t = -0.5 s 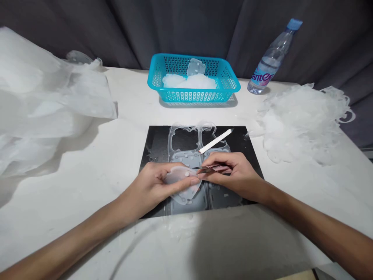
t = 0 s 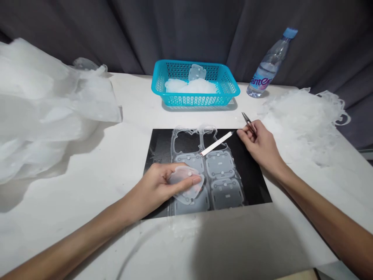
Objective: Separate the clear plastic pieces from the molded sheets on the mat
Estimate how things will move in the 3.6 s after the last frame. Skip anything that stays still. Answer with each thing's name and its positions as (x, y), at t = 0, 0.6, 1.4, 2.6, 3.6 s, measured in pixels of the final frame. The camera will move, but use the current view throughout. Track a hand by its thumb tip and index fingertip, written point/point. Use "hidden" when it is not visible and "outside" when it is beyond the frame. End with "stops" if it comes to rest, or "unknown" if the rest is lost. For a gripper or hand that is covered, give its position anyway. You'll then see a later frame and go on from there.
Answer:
clear plastic piece: (186, 184) (184, 175) (170, 166) hidden hidden
small thread snips: (251, 126) (247, 123) (244, 116) (247, 124) (247, 124)
white craft knife: (217, 143) (217, 143) (217, 143) (220, 146) (249, 173)
clear molded plastic sheet: (205, 168) (205, 168) (205, 168) (205, 168) (197, 163)
left hand: (202, 179)/(197, 190) (183, 153)/(199, 169) (184, 160)/(180, 162) (207, 180)/(208, 152) (211, 171)/(213, 151)
right hand: (237, 130)/(247, 135) (244, 124)/(241, 122) (232, 129)/(224, 122) (233, 145)/(234, 147) (222, 167)/(216, 168)

